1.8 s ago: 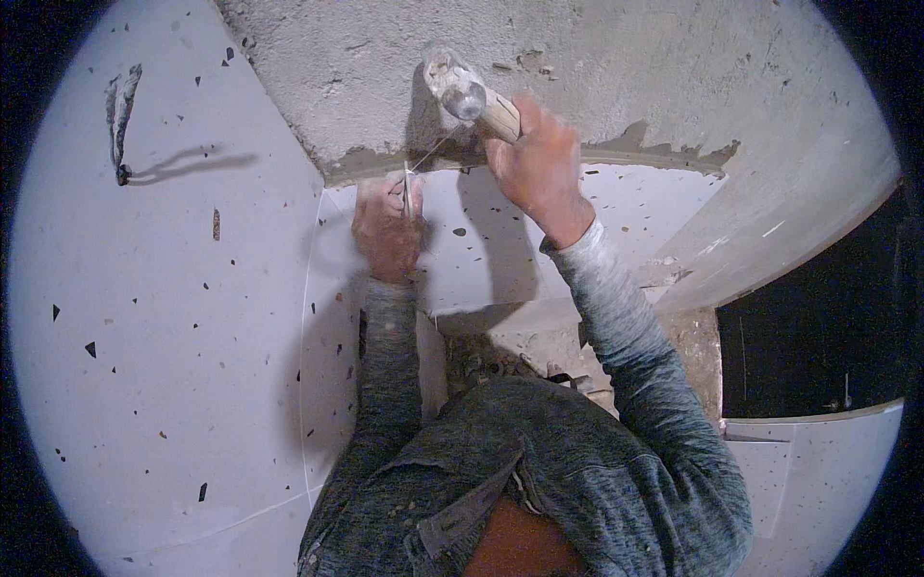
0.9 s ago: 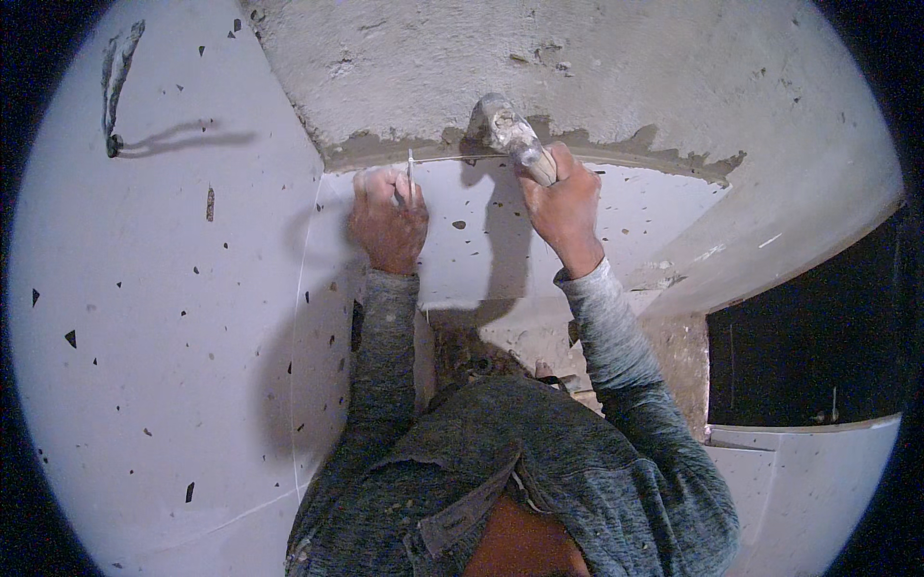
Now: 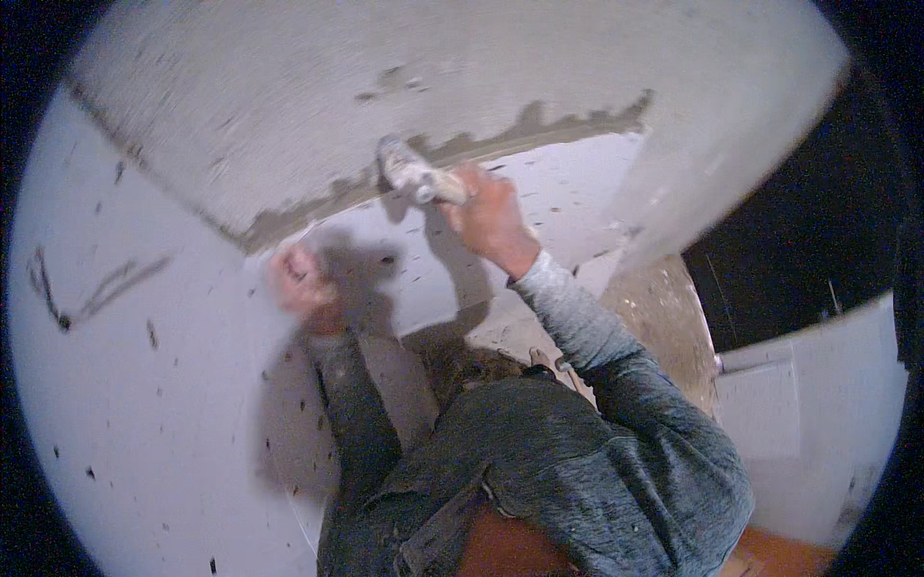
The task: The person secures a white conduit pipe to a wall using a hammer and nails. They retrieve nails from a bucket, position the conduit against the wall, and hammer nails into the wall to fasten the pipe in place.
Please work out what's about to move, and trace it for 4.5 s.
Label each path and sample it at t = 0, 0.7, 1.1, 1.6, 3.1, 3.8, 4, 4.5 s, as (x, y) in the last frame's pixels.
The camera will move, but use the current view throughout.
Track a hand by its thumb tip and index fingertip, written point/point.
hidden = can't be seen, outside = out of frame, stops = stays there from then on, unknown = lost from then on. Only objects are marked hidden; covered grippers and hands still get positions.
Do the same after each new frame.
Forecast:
wooden-handled hammer: (440, 185) (638, 187) (688, 236) (689, 362) (707, 408) (758, 365) (755, 340) (697, 319)
white string line: (346, 213) (538, 182) (635, 188) (650, 153) (735, 171) (722, 242) (749, 261) (709, 260)
left hand: (303, 254)/(296, 251) (563, 225)/(559, 214) (659, 186)/(650, 190) (700, 149)/(685, 146) (761, 178)/(753, 174) (749, 317)/(745, 323) (756, 342)/(761, 337) (706, 303)/(706, 307)
right hand: (444, 202)/(453, 182) (633, 197)/(646, 190) (680, 239)/(690, 236) (684, 355)/(685, 363) (713, 395)/(707, 404) (763, 350)/(760, 355) (757, 339)/(752, 344) (728, 447)/(724, 451)

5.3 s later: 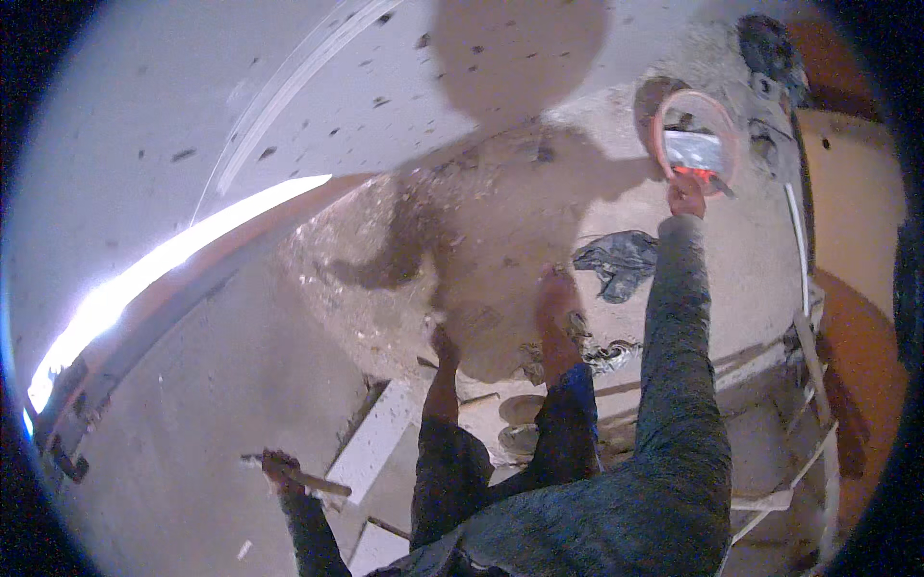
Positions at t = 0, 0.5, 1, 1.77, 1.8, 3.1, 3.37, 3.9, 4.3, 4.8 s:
wooden-handled hammer: (296, 475) (290, 466) (292, 448) (305, 376) (306, 378) (319, 381) stops
white string line: (284, 513) (289, 528) (286, 499) (291, 437) (293, 437) (300, 430) (300, 431) (297, 427) stops
orange plastic bucket: (693, 140) (602, 208) (428, 266) (396, 301) stops
flat metal scraper: (693, 149) (605, 213) (437, 255) (434, 274) (435, 274) (469, 215) (470, 219) (489, 233) (504, 244) (504, 244)
chisel with orange guard handle: (697, 175) (629, 230) (452, 246) (405, 290) (403, 292) (403, 292) (403, 292) (416, 278) (429, 232) (462, 255)
left hand: (262, 448)/(270, 456) (258, 443)/(262, 448) (259, 433)/(264, 430) (265, 384)/(266, 378) (268, 384)/(269, 376) (280, 380)/(281, 371) (280, 377)/(280, 367) stops
right hand: (671, 186)/(671, 173) (603, 260)/(604, 254) (476, 279)/(481, 274) (425, 271)/(424, 255) (427, 271)/(425, 253) (421, 259)/(423, 237) (447, 288)/(442, 269) (437, 261)/(436, 252) (457, 225)/(447, 214) (448, 206)/(452, 196)

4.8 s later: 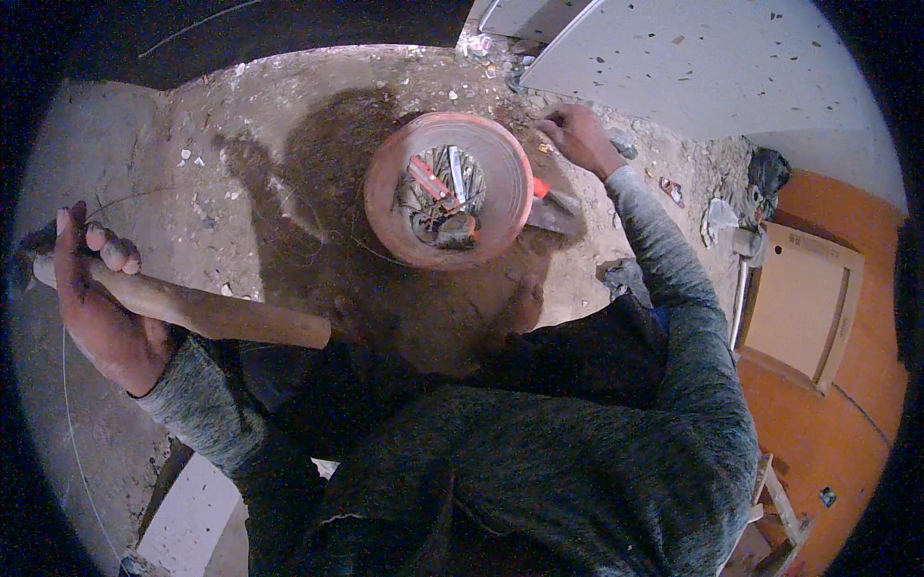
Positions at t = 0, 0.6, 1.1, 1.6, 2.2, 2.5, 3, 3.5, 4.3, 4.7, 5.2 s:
wooden-handled hammer: (163, 301) (168, 295) (167, 301) (165, 304) (166, 292) (173, 292) (178, 285) (152, 233) hidden hidden hidden
white string line: (68, 415) (73, 431) (80, 436) (89, 448) (79, 446) (82, 451) (99, 488) (115, 502) hidden hidden hidden
steel nail: hidden hidden hidden hidden (469, 163) (453, 155) (499, 144) (553, 134) hidden hidden hidden
left hand: (71, 229)/(87, 202) (75, 223)/(92, 193) (77, 222)/(93, 201) (75, 228)/(95, 203) (81, 214)/(101, 185) (85, 209)/(103, 187) (108, 215)/(120, 201) (94, 171)/(128, 164) unknown
right hand: (542, 127)/(546, 122) (477, 189)/(478, 186) (474, 190)/(477, 186) (479, 190)/(479, 185) (483, 184)/(477, 168) (478, 166)/(466, 154) (384, 241)/(385, 230) (548, 137)/(552, 139) unknown

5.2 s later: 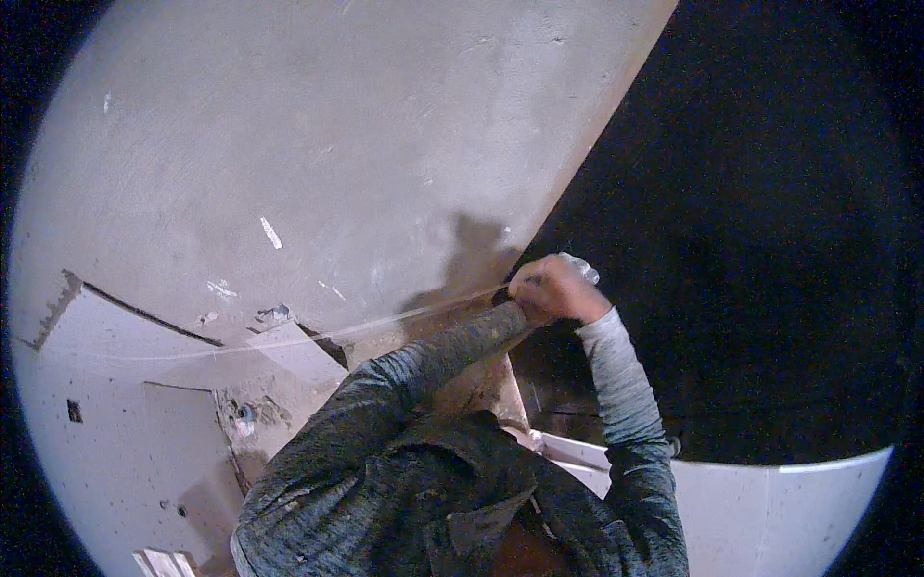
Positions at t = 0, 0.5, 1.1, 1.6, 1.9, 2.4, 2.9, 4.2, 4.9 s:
wooden-handled hammer: (572, 277) (511, 261) (421, 356) (392, 395) (396, 399) (394, 401) (402, 408) (381, 417) hidden
white string line: (310, 338) (345, 157) (293, 142) (324, 143) (345, 138) (334, 136) (272, 156) (335, 137) (337, 135)
left hand: (567, 297)/(568, 285) (532, 267)/(527, 239) (429, 350)/(412, 341) (407, 391)/(386, 381) (411, 392)/(387, 378) (409, 395)/(386, 385) (416, 392)/(396, 393) (396, 411)/(377, 406) (374, 492)/(368, 494)
right hand: (518, 290)/(517, 288) (603, 138)/(599, 137) (585, 99)/(587, 101) (565, 106)/(566, 106) (566, 103)/(568, 106) (560, 101)/(565, 105) (557, 95)/(556, 94) (551, 101)/(555, 104) (552, 98)/(556, 105)

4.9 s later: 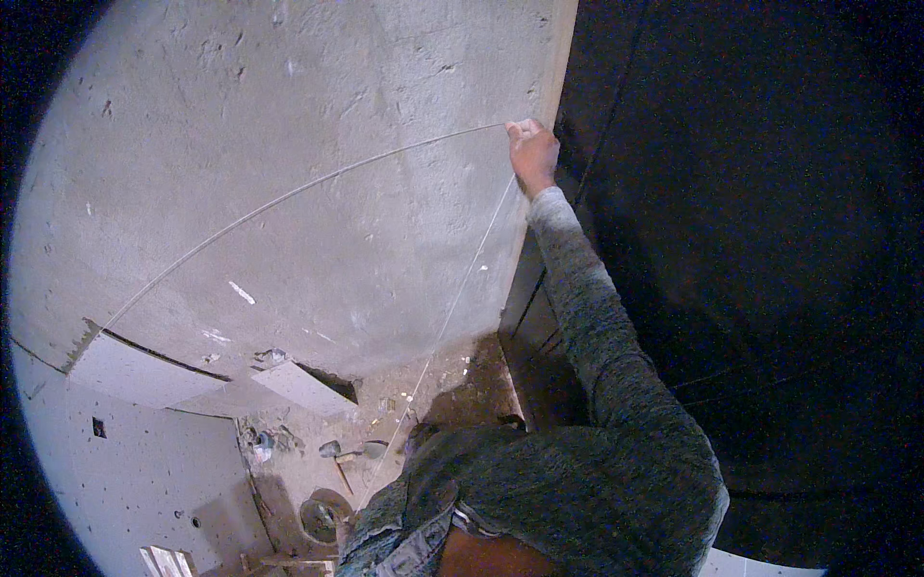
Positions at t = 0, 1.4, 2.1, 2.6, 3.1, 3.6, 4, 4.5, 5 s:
wooden-handled hammer: hidden (328, 533) (281, 538) (271, 529) (305, 511) outside (322, 487) (400, 266) (421, 237)
white string line: (300, 188) (311, 238) (276, 194) (293, 171) (315, 150) (316, 153) (322, 230) (301, 313) (284, 301)
steel nail: hidden hidden hidden hidden hidden hidden (511, 182) (454, 241) (461, 235)
left hand: (354, 514)/(349, 516) (337, 519)/(337, 516) (307, 533)/(301, 525) (293, 522)/(292, 521) (328, 521)/(326, 517) outside/(329, 576) (316, 457)/(295, 448) (423, 247)/(407, 218) (445, 225)/(450, 217)
right hand: (510, 125)/(518, 131) (510, 147)/(505, 151) (537, 116)/(533, 120) (544, 90)/(545, 97) (541, 113)/(525, 98) (541, 110)/(537, 103) (511, 146)/(510, 153) (450, 222)/(442, 220) (461, 210)/(450, 201)

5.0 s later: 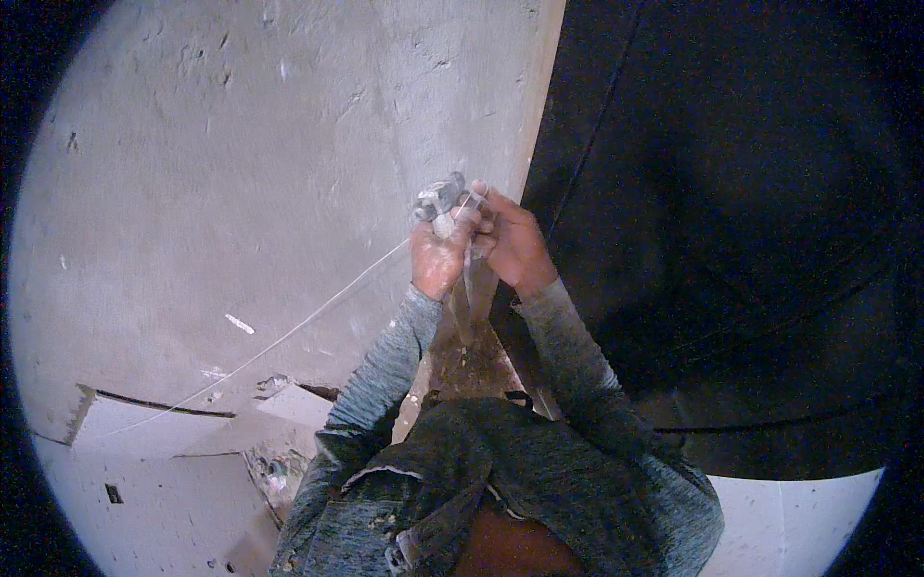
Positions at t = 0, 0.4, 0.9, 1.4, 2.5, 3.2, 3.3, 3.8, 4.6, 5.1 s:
wooden-handled hammer: (446, 231) (449, 226) (452, 219) (465, 220) (472, 213) (473, 216) (475, 215) (473, 214) (461, 232) (451, 240)
white string line: (300, 325) (299, 312) (281, 288) (270, 289) (271, 286) (275, 289) (275, 291) (275, 287) (293, 248) (297, 241)
steel nail: (482, 224) (490, 219) (500, 212) (499, 208) (509, 208) (503, 207) (504, 207) (504, 180) (503, 146) (500, 145)
left hand: (473, 214)/(473, 206) (477, 214)/(461, 187) (482, 209)/(469, 192) (498, 214)/(497, 194) (492, 206)/(493, 196) (498, 200)/(495, 185) (496, 205)/(495, 183) (496, 208)/(496, 189) (487, 218)/(481, 201) (477, 228)/(471, 203)
right hand: (487, 197)/(469, 189) (486, 185)/(482, 176) (498, 218)/(507, 224) (500, 218)/(507, 219) (524, 215)/(515, 201) (506, 207)/(498, 203) (507, 205)/(497, 200) (507, 210)/(492, 205) (513, 155)/(517, 155) (508, 155)/(513, 153)

